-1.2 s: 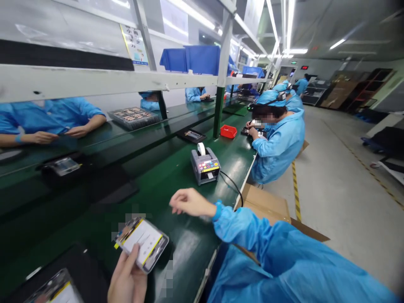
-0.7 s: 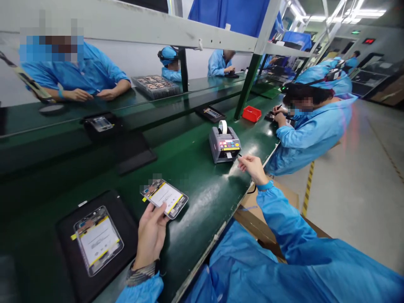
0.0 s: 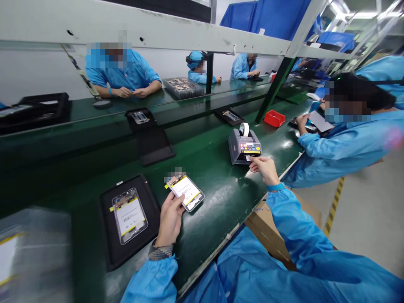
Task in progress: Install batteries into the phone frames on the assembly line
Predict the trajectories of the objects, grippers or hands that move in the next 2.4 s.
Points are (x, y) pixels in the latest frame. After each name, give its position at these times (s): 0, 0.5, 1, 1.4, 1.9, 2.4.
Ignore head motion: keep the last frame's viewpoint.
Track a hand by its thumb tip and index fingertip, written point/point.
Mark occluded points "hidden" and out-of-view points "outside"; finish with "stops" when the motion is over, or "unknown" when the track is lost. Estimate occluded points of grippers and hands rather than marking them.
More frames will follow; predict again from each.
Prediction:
small piece of white tape: (249, 158) (248, 159) (203, 193) (195, 197) (194, 199) hidden
right hand: (248, 156)/(252, 163) (249, 160)/(253, 164) (204, 193)/(209, 194) (195, 198)/(201, 199) (195, 198)/(201, 198) (193, 199)/(199, 184)

